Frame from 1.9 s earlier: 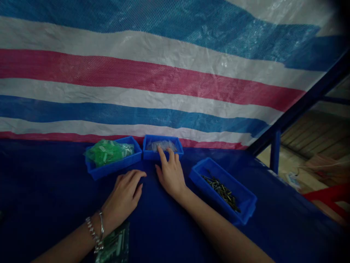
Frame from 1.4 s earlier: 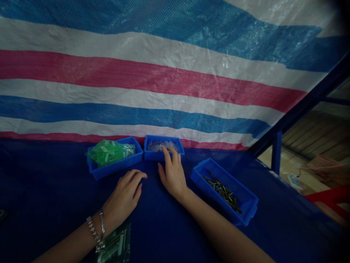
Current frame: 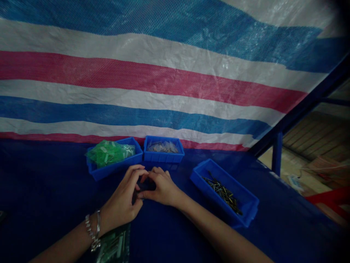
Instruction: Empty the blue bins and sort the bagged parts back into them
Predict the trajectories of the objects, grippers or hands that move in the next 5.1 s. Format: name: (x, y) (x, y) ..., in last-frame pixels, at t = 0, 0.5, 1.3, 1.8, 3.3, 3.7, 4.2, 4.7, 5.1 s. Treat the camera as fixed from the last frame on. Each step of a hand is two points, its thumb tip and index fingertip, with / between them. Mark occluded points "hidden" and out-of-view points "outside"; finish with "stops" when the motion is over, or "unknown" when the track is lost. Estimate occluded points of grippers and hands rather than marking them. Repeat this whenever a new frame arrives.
small clear bag of screws: (143, 184) (140, 179) (144, 176) (144, 176) (144, 176) (146, 180) stops
left hand: (137, 196)/(151, 175) (143, 184)/(141, 167) (146, 183)/(147, 180) (143, 178)/(144, 179) (143, 178)/(143, 181) (147, 183)/(147, 188) (147, 184)/(146, 190) stops
right hand: (138, 198)/(143, 184) (148, 176)/(150, 178) (145, 179)/(146, 182) (143, 184)/(142, 183) (146, 178)/(143, 172) (148, 177)/(145, 180) (148, 178)/(145, 181) stops

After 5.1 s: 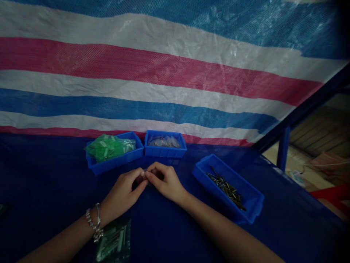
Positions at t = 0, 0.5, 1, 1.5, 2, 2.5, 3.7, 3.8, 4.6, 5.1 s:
left hand: (147, 180)/(146, 185) (147, 177)/(147, 179) (146, 177)/(147, 175) (146, 179)/(149, 181) (146, 181)/(147, 185) stops
right hand: (147, 175)/(146, 177) (145, 174)/(147, 175) (150, 168)/(151, 174) (150, 168)/(152, 174) (149, 170)/(149, 175) (149, 171)/(149, 175) (148, 176)/(148, 178) stops

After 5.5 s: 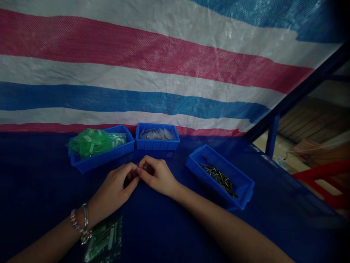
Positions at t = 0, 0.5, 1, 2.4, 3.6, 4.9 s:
left hand: (139, 177)/(139, 180) (139, 177)/(139, 181) (139, 177)/(139, 181) (140, 179)/(140, 183) (139, 179)/(139, 182) (137, 170)/(137, 171)

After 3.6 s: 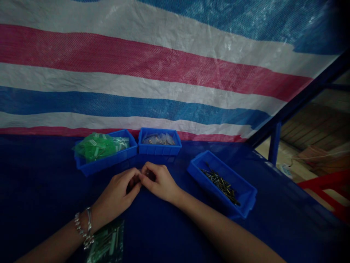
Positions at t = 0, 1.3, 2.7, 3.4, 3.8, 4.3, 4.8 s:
green bag of wall plugs: (107, 243) (107, 243) (101, 253) (109, 174) (111, 137) hidden hidden
left hand: (141, 183)/(141, 186) (139, 174)/(139, 174) (96, 260)/(115, 233) (113, 171)/(109, 160) (116, 134)/(108, 122) (130, 136)/(127, 127) (146, 166)/(147, 165)
right hand: (143, 178)/(143, 181) (141, 171)/(142, 173) (173, 145)/(174, 137) (174, 147)/(181, 135) (174, 147)/(176, 136) (167, 152)/(164, 143) (221, 164)/(223, 159)

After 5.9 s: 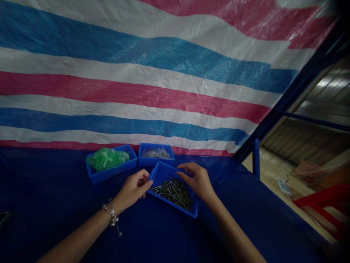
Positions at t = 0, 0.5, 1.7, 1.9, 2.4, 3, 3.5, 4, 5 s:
long blue plastic bin: (173, 189) (172, 185) (167, 177) (167, 177) (165, 176) (164, 176) (165, 180) (166, 188) (202, 162)
pile of metal screws: (174, 193) (171, 188) (166, 181) (166, 183) (165, 186) (162, 196) (161, 205) stops
left hand: (154, 181)/(150, 184) (150, 181)/(147, 184) (149, 186)/(149, 182) (148, 187)/(146, 187) (146, 189)/(143, 188) (144, 191)/(142, 187) (143, 190)/(141, 191) (139, 191)/(138, 190) (146, 191)/(144, 182)
right hand: (179, 173)/(177, 167) (185, 172)/(194, 167) (175, 191)/(183, 179) (175, 191)/(183, 180) (175, 190)/(181, 184) (174, 190)/(180, 185) (180, 189)/(178, 184) (184, 188)/(183, 192) (208, 173)/(207, 181)

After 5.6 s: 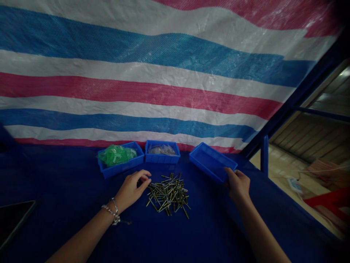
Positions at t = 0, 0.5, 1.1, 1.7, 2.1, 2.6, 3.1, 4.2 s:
blue plastic bin: (162, 152) (162, 152) (161, 153) (161, 161) (164, 162) (167, 173) (174, 155) (175, 173)
bunch of clear parts bags: (162, 150) (162, 150) (161, 153) (162, 163) (164, 177) (163, 187) stops
bunch of green parts bags: (118, 155) (118, 155) (118, 155) (118, 155) (118, 155) (118, 155) (118, 155) (127, 176)
left hand: (150, 180)/(152, 177) (150, 182)/(153, 180) (148, 183)/(151, 185) (145, 176)/(143, 174) (145, 181)/(146, 178) (139, 180)/(143, 180) (106, 152)/(97, 149) (114, 176)/(113, 173)

